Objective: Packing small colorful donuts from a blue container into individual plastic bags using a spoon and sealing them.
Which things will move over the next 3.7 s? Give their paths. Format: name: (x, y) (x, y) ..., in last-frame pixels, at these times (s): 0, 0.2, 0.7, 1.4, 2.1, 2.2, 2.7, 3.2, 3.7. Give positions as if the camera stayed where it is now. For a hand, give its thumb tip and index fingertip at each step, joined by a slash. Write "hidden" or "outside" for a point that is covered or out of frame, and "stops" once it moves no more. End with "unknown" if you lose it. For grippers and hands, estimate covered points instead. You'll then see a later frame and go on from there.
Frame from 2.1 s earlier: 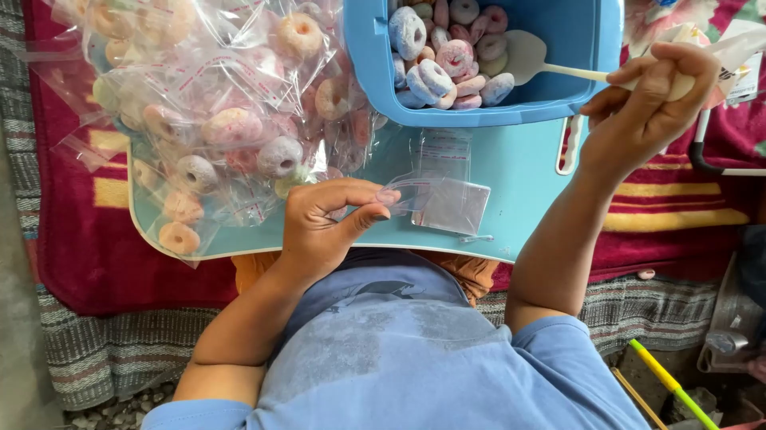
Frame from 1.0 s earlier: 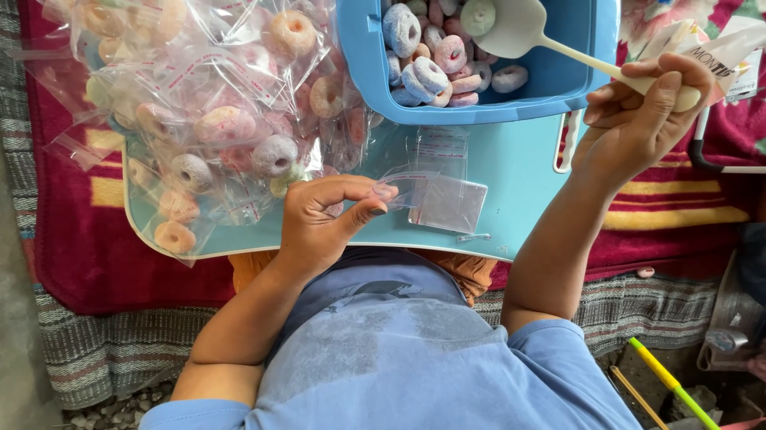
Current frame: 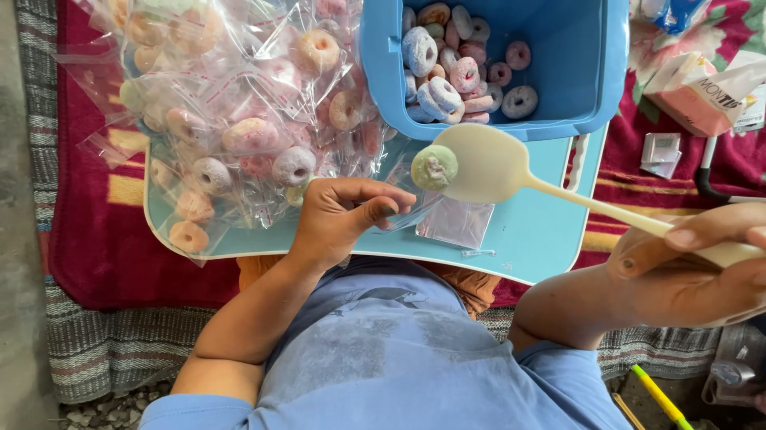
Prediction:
white plastic spoon: (580, 201) (566, 216) (546, 236) (494, 239) (484, 254) (486, 255) (498, 246) (445, 43) (445, 43)
small green donut: (434, 167) (425, 190) (421, 181) (403, 184) (405, 194) (406, 195) (407, 201) hidden hidden
small clear zip bag: (410, 205) (407, 210) (416, 191) (407, 191) (414, 169) (411, 169) (405, 201) (417, 217) (434, 247)
left hand: (393, 204)/(403, 199) (397, 210)/(401, 198) (397, 199)/(410, 189) (389, 187)/(406, 173) (413, 204)/(415, 162) (416, 206)/(416, 167) (401, 197)/(407, 172) (418, 224)/(430, 206) (435, 258)/(453, 234)
right hand: outside/(731, 232) outside/(734, 252) (683, 372)/(647, 343) (573, 370)/(568, 379) (556, 394)/(551, 391) (551, 388)/(561, 393) (602, 406)/(593, 405) (497, 245)/(542, 168) (444, 249)/(438, 249)

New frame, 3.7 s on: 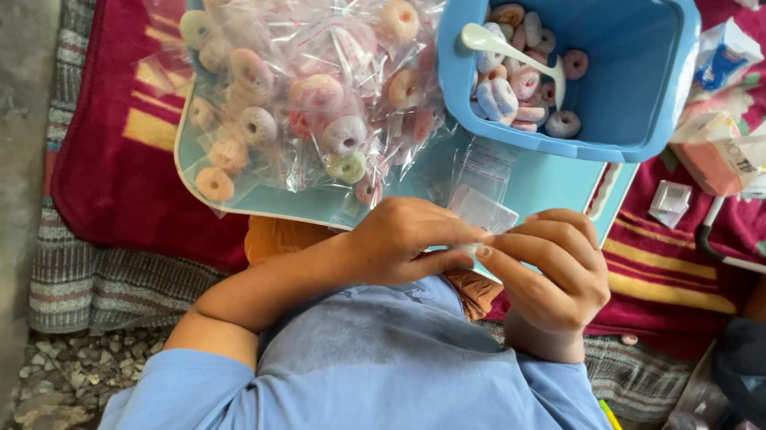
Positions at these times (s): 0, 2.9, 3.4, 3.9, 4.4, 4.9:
right hand: (491, 252)/(481, 251) (542, 230)/(565, 209) (542, 233)/(567, 211) (555, 227)/(575, 202) (522, 206)/(532, 176) (476, 223)/(481, 179)

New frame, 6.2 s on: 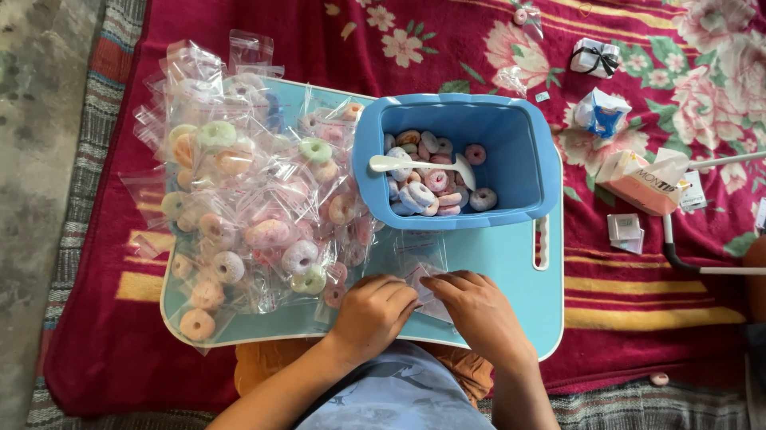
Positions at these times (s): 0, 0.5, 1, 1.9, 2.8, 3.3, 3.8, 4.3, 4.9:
small clear zip bag: hidden (422, 286) (429, 288) (439, 285) (419, 269) (419, 278) (421, 276) (410, 277) (415, 282)
left hand: (416, 295)/(410, 303) (408, 293)/(403, 303) (431, 309)/(423, 269) (435, 295)/(429, 273) (409, 270)/(404, 273) (414, 280)/(408, 284) (403, 266)/(407, 275) (404, 278)/(399, 277) (404, 291)/(401, 306)
right hand: (438, 299)/(423, 281) (425, 306)/(421, 286) (446, 284)/(439, 270) (459, 279)/(451, 288) (421, 312)/(451, 269) (414, 283)/(418, 262) (422, 279)/(432, 252) (419, 276)/(412, 269) (426, 279)/(422, 298)

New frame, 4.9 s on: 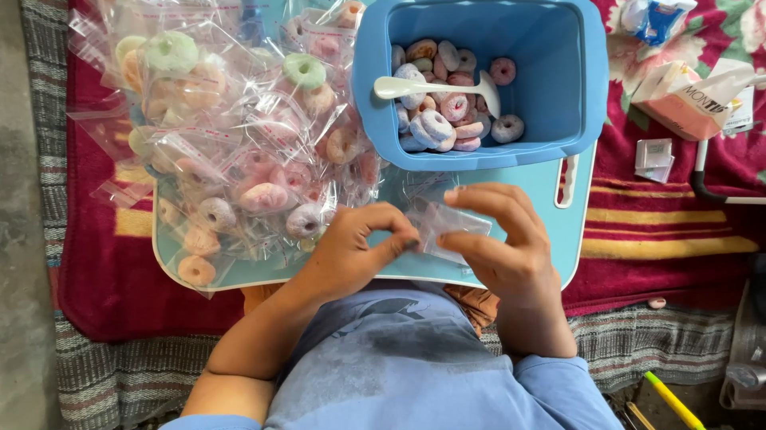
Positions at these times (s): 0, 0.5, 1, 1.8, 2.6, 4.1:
white plastic spoon: (442, 87) (442, 87) (442, 87) (444, 103) (474, 170) (558, 117)
small clear zip bag: (431, 225) (421, 220) (425, 225) (400, 212) (413, 218) (400, 218)
left hand: (418, 235)/(414, 250) (404, 217)/(407, 223) (422, 238)/(428, 226) (404, 232)/(377, 231) (418, 229)/(402, 242) (405, 234)/(383, 233)
right hand: (444, 222)/(438, 243) (422, 283)/(431, 224) (426, 229)/(415, 237) (420, 98)/(414, 102) (407, 199)/(424, 201) (586, 171)/(586, 153)

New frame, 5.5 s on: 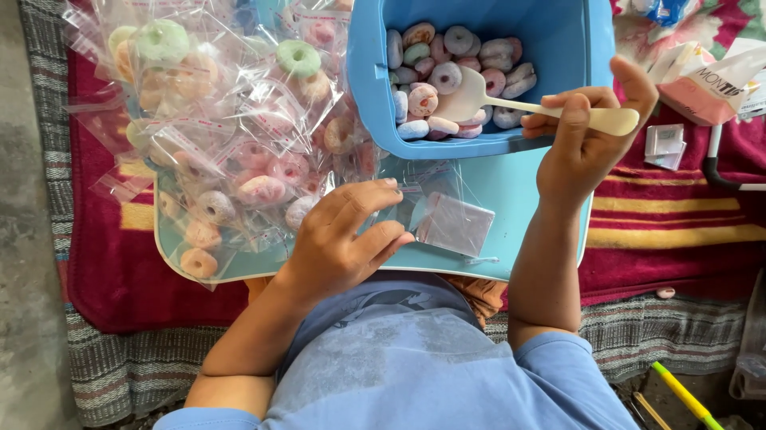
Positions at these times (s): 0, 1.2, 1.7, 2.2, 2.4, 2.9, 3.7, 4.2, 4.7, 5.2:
white plastic spoon: (527, 107) (531, 103) (561, 158) (558, 209) (553, 223) (536, 247) (486, 149) (417, 119) stops
small clear zip bag: (407, 205) (408, 209) (407, 201) (408, 210) (411, 213) (410, 227) (415, 217) (419, 246) (421, 233) (407, 215)
small lavender powdered donut: (445, 78) (438, 61) (445, 110) (417, 171) (411, 193) (413, 202) (416, 217) (421, 255) (426, 246) (413, 221)
left hand: (414, 234)/(393, 229) (407, 225)/(399, 228) (391, 205)/(401, 217) (412, 223)/(405, 225) (413, 232)/(412, 231) (418, 230)/(412, 225) (416, 228)/(411, 223) (418, 296)/(413, 281) (433, 280)/(413, 198) (420, 233)/(416, 206)
right hand: (586, 93)/(612, 70) (633, 125)/(675, 85) (686, 199)/(746, 157) (708, 289)/outside (686, 332)/outside (674, 362)/(745, 354) (479, 260)/(496, 200) (418, 277)/(441, 213) (412, 268)/(446, 207) (431, 234)/(432, 207)

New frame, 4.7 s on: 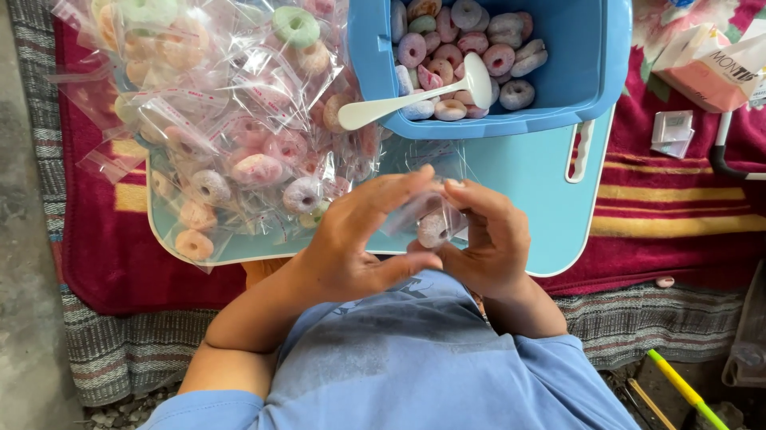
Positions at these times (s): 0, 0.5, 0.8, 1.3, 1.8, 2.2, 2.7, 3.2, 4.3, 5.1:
small clear zip bag: (426, 216) (412, 198) (414, 209) (417, 203) (334, 210) (241, 120) (248, 106) stops
small lavender powdered donut: (432, 229) (419, 202) (423, 214) (406, 206) (354, 176) (309, 151) (247, 115) stops
small clear zip bag: hidden hidden hidden hidden hidden hidden hidden hidden (434, 202) (458, 269)
left hand: (439, 264)/(421, 177) (427, 215)/(423, 187) (425, 210)/(423, 200) (432, 234)/(417, 169) (342, 214)/(337, 208) (208, 117)/(151, 81) (236, 129)/(187, 91) (443, 258)/(443, 242) (420, 193)/(422, 205) (456, 272)/(453, 275)
right hand: (416, 252)/(453, 189) (438, 216)/(439, 189) (436, 200)/(432, 194) (424, 209)/(446, 173) (459, 207)/(479, 164) (463, 209)/(478, 171) (467, 196)/(478, 171) (497, 164)/(500, 162) (504, 176)/(504, 170) (457, 227)/(420, 167)

